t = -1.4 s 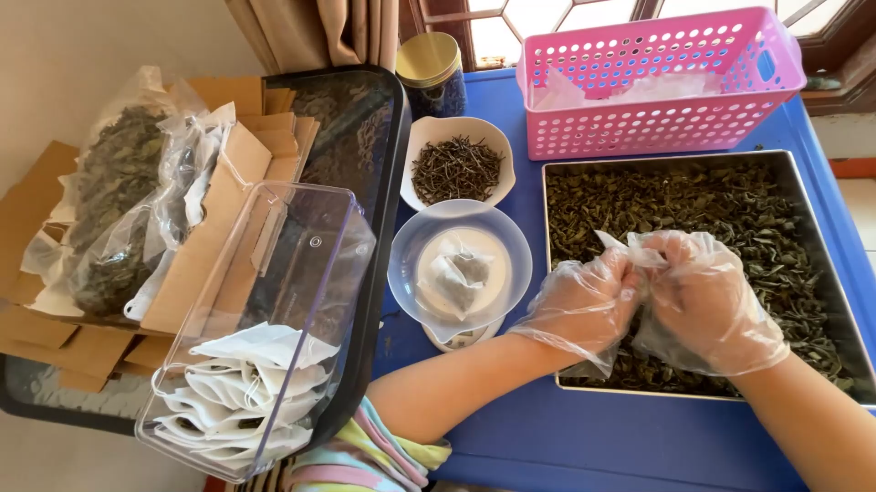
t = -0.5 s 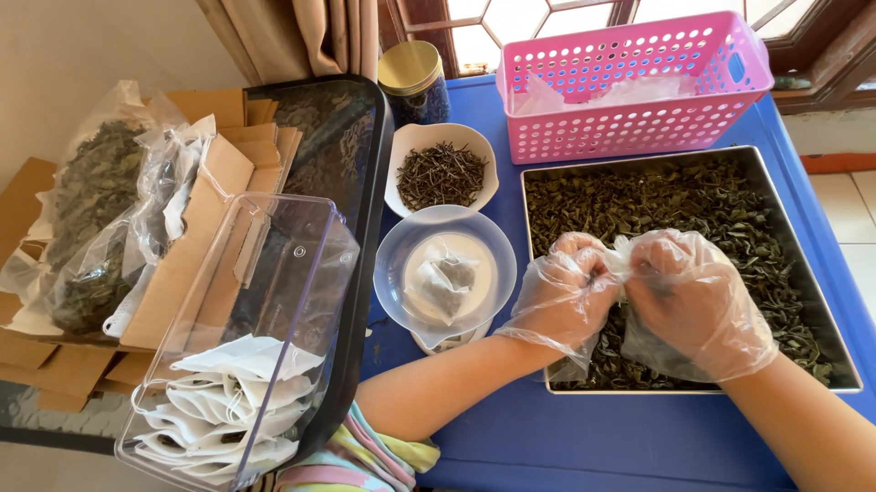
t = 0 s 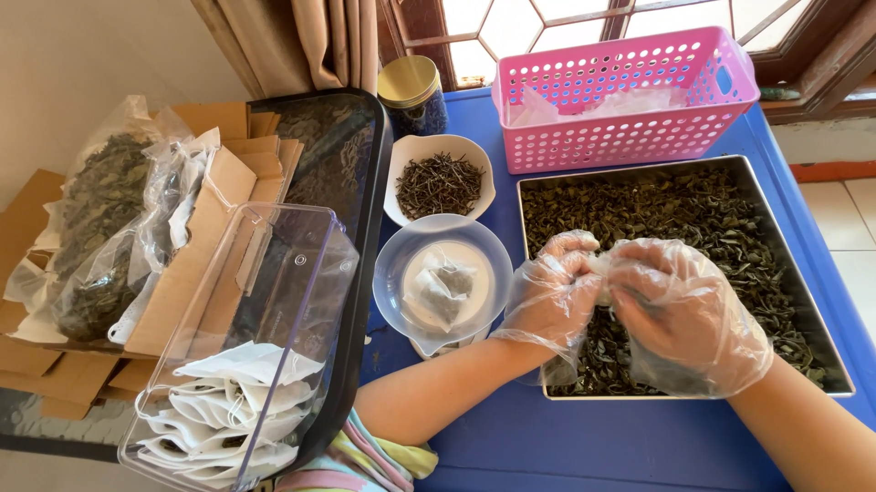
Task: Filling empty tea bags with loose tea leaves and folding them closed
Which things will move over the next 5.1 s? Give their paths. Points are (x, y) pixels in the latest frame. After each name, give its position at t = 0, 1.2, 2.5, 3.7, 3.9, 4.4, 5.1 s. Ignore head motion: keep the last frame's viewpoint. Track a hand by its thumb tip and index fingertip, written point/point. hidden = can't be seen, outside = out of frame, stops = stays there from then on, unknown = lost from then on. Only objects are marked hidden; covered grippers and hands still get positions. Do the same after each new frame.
white filter tea bag: (600, 271) (611, 294) (613, 289) (593, 276) (590, 274) (598, 280) (603, 280)
left hand: (592, 277)/(598, 284) (614, 305)/(632, 261) (629, 316)/(627, 278) (614, 288)/(608, 279) (608, 287)/(611, 271) (612, 294)/(612, 273) (620, 295)/(617, 270)
right hand: (619, 288)/(614, 285) (633, 273)/(620, 246) (604, 298)/(600, 263) (639, 246)/(624, 251) (598, 317)/(601, 278) (640, 257)/(641, 244) (652, 262)/(651, 258)

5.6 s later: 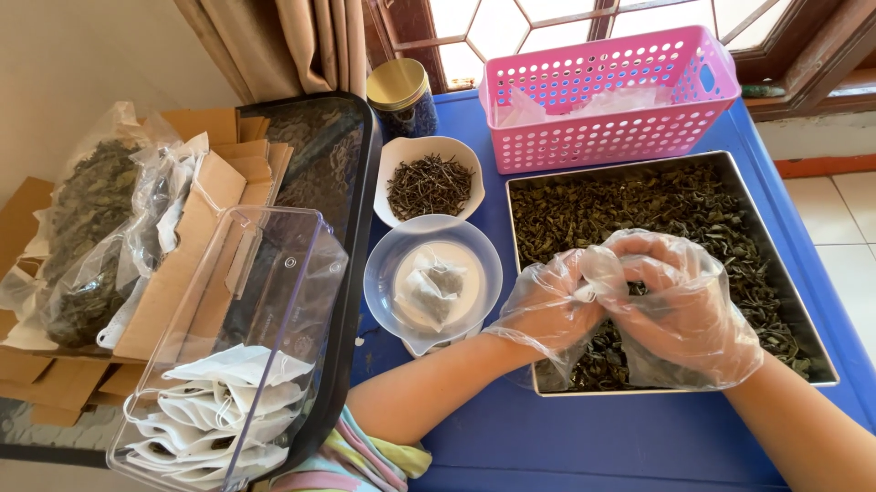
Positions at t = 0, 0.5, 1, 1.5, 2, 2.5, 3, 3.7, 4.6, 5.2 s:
white filter tea bag: (591, 284) (599, 289) (604, 276) (603, 284) (629, 308) (615, 311) (611, 306) (608, 302) (606, 304) (564, 266)
left hand: (617, 291)/(620, 285) (608, 293)/(611, 281) (604, 274)/(611, 265) (590, 273)/(601, 264) (608, 314)/(626, 267) (616, 305)/(618, 292) (613, 296)/(622, 276) (611, 295)/(621, 273) (615, 303)/(616, 280) (570, 257)/(604, 234)
right hand: (610, 291)/(608, 278) (595, 298)/(594, 277) (618, 275)/(620, 267) (615, 290)/(601, 283) (615, 286)/(615, 285) (604, 301)/(606, 301) (605, 300)/(603, 297) (607, 298)/(602, 296) (607, 301)/(598, 296) (565, 263)/(579, 276)

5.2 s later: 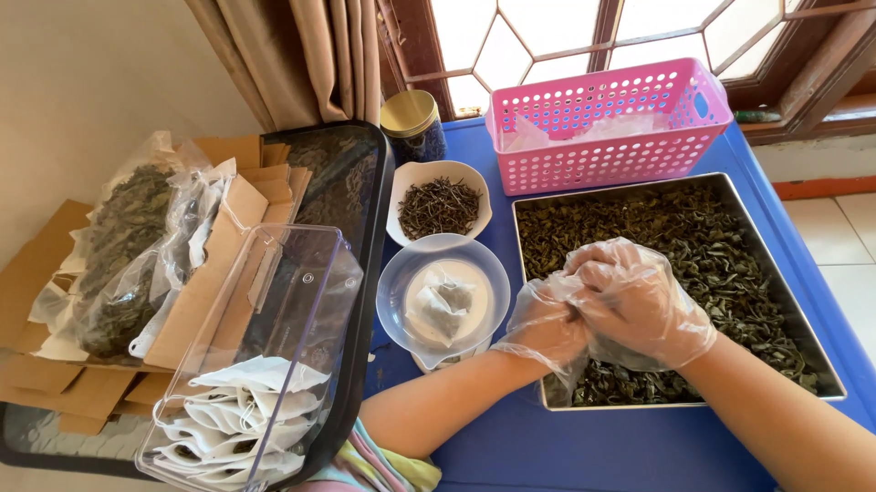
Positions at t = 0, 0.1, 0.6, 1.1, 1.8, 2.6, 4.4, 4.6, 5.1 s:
white filter tea bag: (568, 288) (571, 287) (574, 288) (575, 290) (573, 290) (586, 300) (600, 308) stops
left hand: (574, 280)/(605, 257) (573, 278)/(605, 257) (576, 265)/(609, 251) (597, 287)/(616, 265) (518, 290)/(524, 277) (609, 305)/(607, 289) (626, 317)/(603, 325) (627, 318)/(600, 326) (622, 322)/(608, 328)
right hand: (569, 285)/(583, 298) (573, 292)/(587, 300) (586, 287)/(578, 283) (585, 288)/(582, 290) (588, 287)/(591, 292) (611, 326)/(575, 306) (633, 285)/(624, 275) (633, 291)/(621, 289) (628, 289)/(619, 287)

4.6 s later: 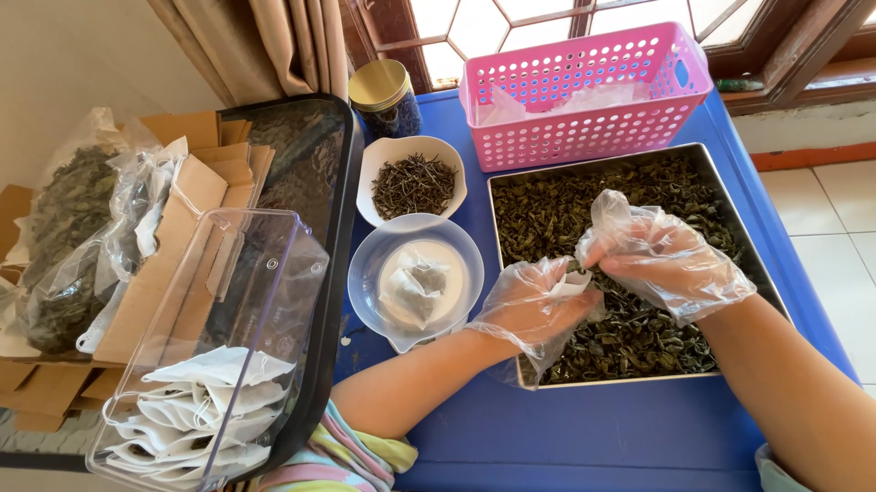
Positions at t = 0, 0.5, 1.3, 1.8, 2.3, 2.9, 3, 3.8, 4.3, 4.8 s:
pinch of dried tea leaves: hidden hidden hidden (589, 257) (582, 264) (575, 277) (574, 276) (570, 279) hidden hidden
left hand: (598, 291)/(573, 300) (593, 295)/(580, 302) (598, 289)/(573, 310) (593, 300)/(569, 304) (585, 294)/(588, 273) (586, 294)/(587, 286) (581, 293)/(592, 284) (571, 295)/(565, 292) (582, 302)/(568, 303) (577, 294)/(566, 295)
right hand: (603, 264)/(591, 262) (599, 262)/(589, 260) (590, 263)/(586, 264) (600, 258)/(585, 250) (601, 268)/(582, 259) (588, 266)/(598, 277) (589, 270)/(594, 276) (598, 267)/(592, 264) (584, 278)/(580, 271) (590, 285)/(571, 280)

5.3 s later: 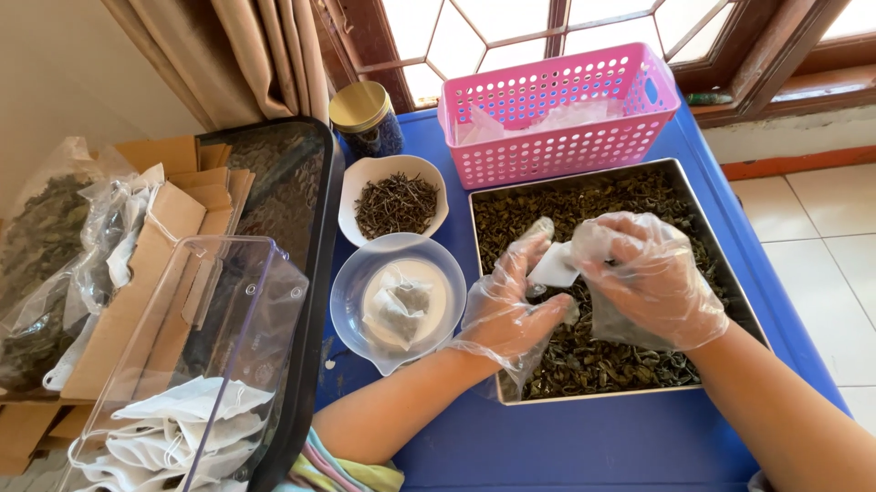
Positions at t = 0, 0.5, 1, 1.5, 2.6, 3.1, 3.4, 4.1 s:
white filter tea bag: (554, 267) (564, 272) (562, 290) (570, 307) (552, 301) (552, 303) (542, 290) (550, 294)
left hand: (566, 296)/(545, 228) (558, 267)/(562, 263) (570, 271)/(573, 259) (573, 298)/(569, 262) (571, 311)/(553, 310) (574, 302)/(557, 309) (563, 293)/(556, 300) (570, 301)/(558, 304)
right hand: (581, 263)/(581, 246) (558, 279)/(562, 278) (562, 286)/(565, 289) (581, 294)/(562, 287) (566, 295)/(555, 278) (564, 267)/(557, 261) (573, 254)/(575, 266) (592, 266)/(586, 256)

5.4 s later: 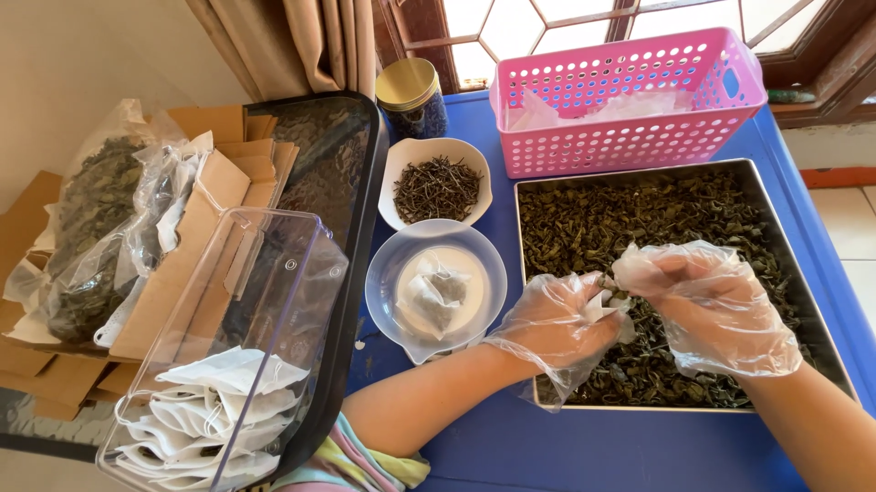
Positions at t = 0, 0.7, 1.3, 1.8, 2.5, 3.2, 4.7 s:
white filter tea bag: (600, 307) (604, 311) (604, 306) (603, 307) (599, 295) (627, 269) (621, 287)
left hand: (623, 313)/(615, 302) (624, 326)/(620, 313) (623, 314)/(615, 292) (623, 318)/(600, 316) (618, 318)/(600, 310) (615, 297)/(618, 275) (620, 310)/(630, 288)
right hand: (653, 293)/(655, 298) (630, 294)/(608, 274) (651, 295)/(646, 280) (637, 305)/(623, 291) (623, 316)/(616, 301) (660, 267)/(659, 273) (661, 296)/(635, 281)

